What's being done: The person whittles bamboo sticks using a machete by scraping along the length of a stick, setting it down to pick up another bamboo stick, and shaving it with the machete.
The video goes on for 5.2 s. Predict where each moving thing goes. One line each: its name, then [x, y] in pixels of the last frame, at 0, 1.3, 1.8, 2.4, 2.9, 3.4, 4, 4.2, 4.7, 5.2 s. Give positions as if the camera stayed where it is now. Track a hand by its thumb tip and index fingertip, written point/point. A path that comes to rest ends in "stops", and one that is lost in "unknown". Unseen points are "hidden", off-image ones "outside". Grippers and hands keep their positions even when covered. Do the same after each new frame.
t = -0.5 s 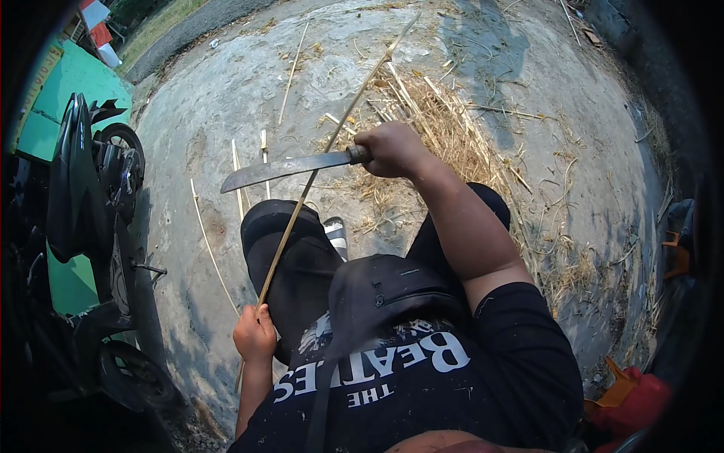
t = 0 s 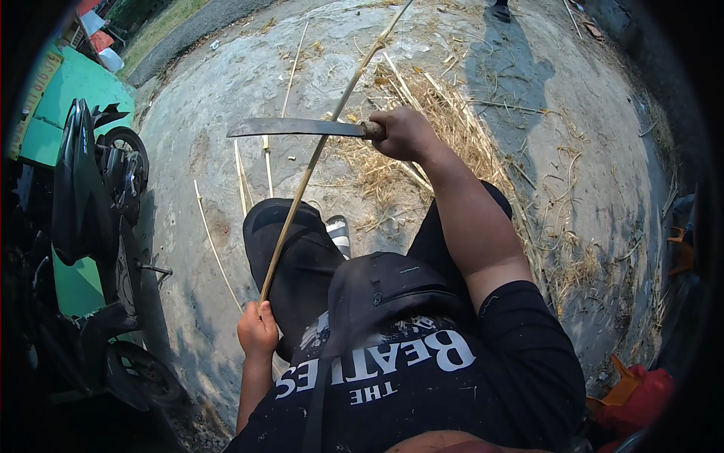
machete with wooden handle: [308, 127] [290, 178] [317, 94] [301, 154] [313, 105] [294, 155] [323, 116] [293, 146] [279, 162] [282, 186]
long thin bamboo stick: [316, 157] [316, 161] [317, 160] [317, 164] [318, 159] [315, 171] [307, 184] [305, 179] [306, 187] [310, 186]
right hand: [373, 133]/[379, 130] [355, 157]/[355, 153] [378, 122]/[382, 119] [374, 141]/[374, 136] [379, 127]/[380, 123] [368, 157]/[366, 151] [378, 144]/[378, 140] [363, 160]/[361, 154] [355, 169]/[355, 162] [352, 175]/[356, 169]

